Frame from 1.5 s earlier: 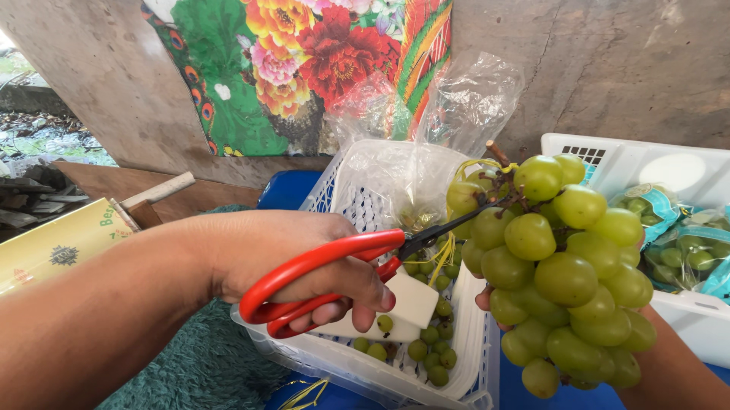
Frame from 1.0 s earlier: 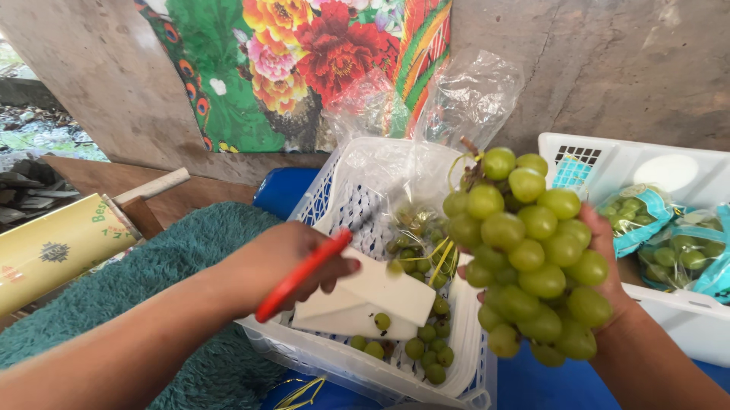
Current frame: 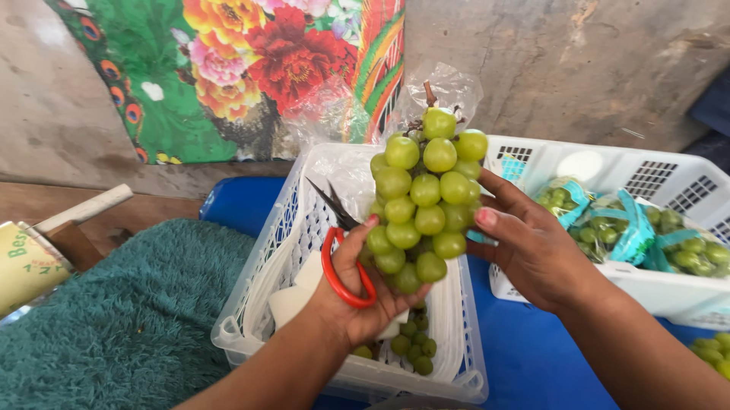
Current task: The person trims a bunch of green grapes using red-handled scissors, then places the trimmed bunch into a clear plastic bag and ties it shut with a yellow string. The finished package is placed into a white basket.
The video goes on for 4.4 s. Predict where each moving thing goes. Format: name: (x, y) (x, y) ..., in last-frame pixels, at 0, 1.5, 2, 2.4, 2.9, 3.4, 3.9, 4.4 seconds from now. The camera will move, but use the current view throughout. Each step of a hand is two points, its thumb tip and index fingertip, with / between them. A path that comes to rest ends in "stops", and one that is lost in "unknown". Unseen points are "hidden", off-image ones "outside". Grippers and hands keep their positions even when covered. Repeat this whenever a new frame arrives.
bunch of green grapes with yellow string: (424, 199) (467, 222) (491, 206) (473, 204) (443, 210) (458, 201) (499, 191) (494, 210)
red-handled scissors: (346, 245) (359, 146) (395, 114) (389, 123) (348, 169) (348, 166) (406, 150) (395, 158)
left hand: (371, 215)/(408, 217) (345, 161)/(335, 131) (370, 121)/(382, 91) (373, 129)/(380, 105) (348, 178)/(341, 179) (361, 178)/(346, 201) (409, 167)/(391, 187) (391, 182)/(369, 196)
right hand: (485, 210)/(464, 174) (507, 222)/(467, 192) (540, 188)/(491, 177) (515, 175)/(471, 177) (481, 178)/(441, 187) (488, 192)/(457, 179) (524, 200)/(502, 161) (525, 214)/(492, 178)

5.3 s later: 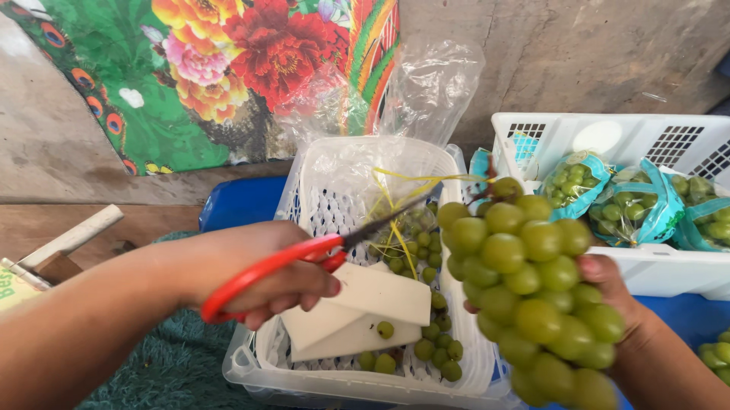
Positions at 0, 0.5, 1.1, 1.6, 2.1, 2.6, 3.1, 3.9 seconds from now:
red-handled scissors: (325, 253) (339, 232) (378, 250) (355, 260) (363, 264) (371, 267) (379, 264) (359, 301)
left hand: (331, 288)/(294, 308) (342, 260)/(331, 257) (369, 271)/(358, 267) (374, 286)/(341, 318) (358, 307)/(338, 337) (353, 309)/(338, 326) (384, 292)/(334, 303) (368, 335)/(342, 348)

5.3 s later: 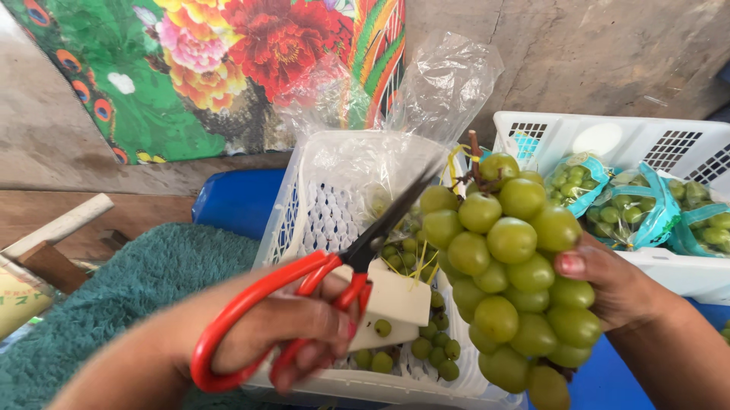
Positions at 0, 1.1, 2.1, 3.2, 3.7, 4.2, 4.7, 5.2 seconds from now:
bunch of green grapes with yellow string: (513, 273) (551, 347) (638, 350) outside outside outside outside outside
red-handled scissors: (331, 279) (339, 242) (304, 285) outside outside outside hidden outside
left hand: (341, 328)/(335, 347) (296, 292)/(270, 288) (369, 273)/(347, 301) outside outside outside unknown
right hand: (571, 259)/(507, 226) (624, 352)/(507, 292) outside/(596, 296) outside outside outside outside outside

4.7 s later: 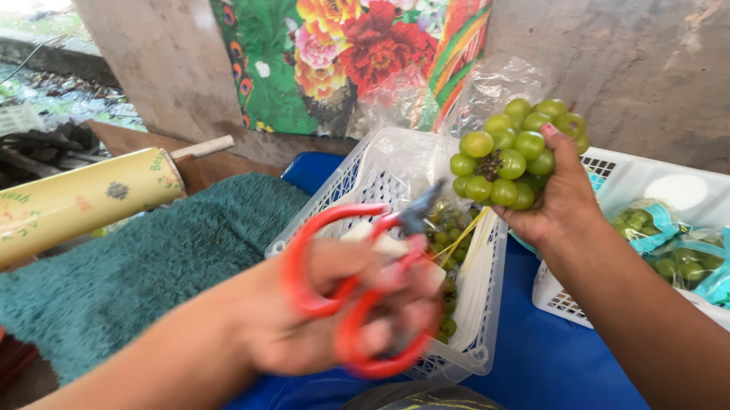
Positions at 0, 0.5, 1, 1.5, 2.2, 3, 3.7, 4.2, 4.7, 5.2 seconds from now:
bunch of green grapes with yellow string: (513, 154) (530, 148) (535, 151) (542, 147) (519, 135) (500, 118) (520, 116) (514, 115) (500, 135) (484, 121)
red-handled scissors: (376, 273) (467, 246) (456, 245) (453, 248) (448, 272) (439, 252) (452, 243) (462, 234) (388, 314) (351, 351)
left hand: (390, 268)/(413, 255) (492, 255)/(507, 278) (479, 258)/(482, 279) (491, 251)/(476, 272) (475, 255)/(477, 282) (455, 230)/(452, 258) (454, 192)/(472, 212) (466, 193)/(470, 211) (364, 307)/(364, 307) (344, 347)/(341, 343)
right hand: (545, 125)/(518, 124) (556, 121)/(536, 121) (555, 127)/(539, 127) (554, 131)/(553, 122) (551, 107)/(526, 109) (534, 84)/(506, 92) (540, 93)/(526, 91) (520, 108)/(535, 88) (522, 109)/(507, 110) (544, 78)/(471, 96)

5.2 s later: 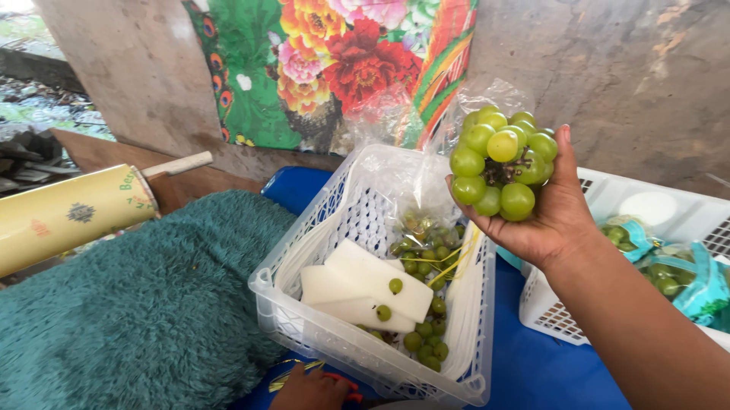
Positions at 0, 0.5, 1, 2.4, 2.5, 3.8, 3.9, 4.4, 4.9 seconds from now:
bunch of green grapes with yellow string: (502, 162) (538, 148) (511, 173) (403, 221) (407, 224) (393, 248) (395, 252) (459, 256) (566, 267)
red-handled scissors: (342, 387) (320, 407) (317, 389) stops
left hand: (341, 398)/(337, 392) (315, 404)/outside (390, 241)/(388, 236) (393, 192)/(439, 232) (389, 190)/(436, 226) (366, 196)/(413, 224) (371, 200)/(414, 225) (406, 193)/(460, 222) (343, 258)/(368, 280)
right hand: (571, 122)/(485, 134) (626, 108)/(538, 111) (531, 160)/(506, 133) (481, 152)/(453, 180) (478, 149)/(461, 173) (468, 186)/(452, 189) (463, 182)/(443, 196) (509, 161)/(489, 173) (632, 186)/(617, 188)

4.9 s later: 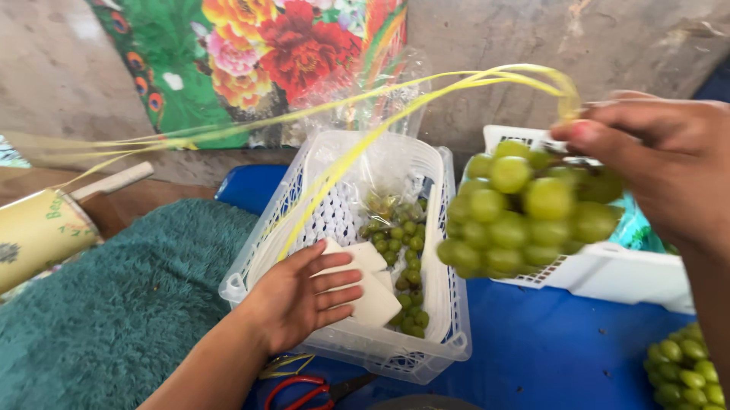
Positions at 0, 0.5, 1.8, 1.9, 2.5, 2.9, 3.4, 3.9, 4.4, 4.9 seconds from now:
bunch of green grapes with yellow string: (530, 211) (557, 318) (631, 340) (633, 354) (642, 381) (631, 383) stops
left hand: (320, 244)/(348, 261) (331, 331)/(350, 339) outside outside (592, 404)/outside outside/(721, 405) (463, 268)/(557, 299) outside/(712, 392) (532, 381)/(527, 342) outside
right hand: (575, 129)/(562, 133) (600, 276)/(590, 276) (695, 377)/(691, 366) outside/(686, 395) outside (634, 355)/(531, 329) outside/(399, 395) (599, 351)/(465, 297) outside outside

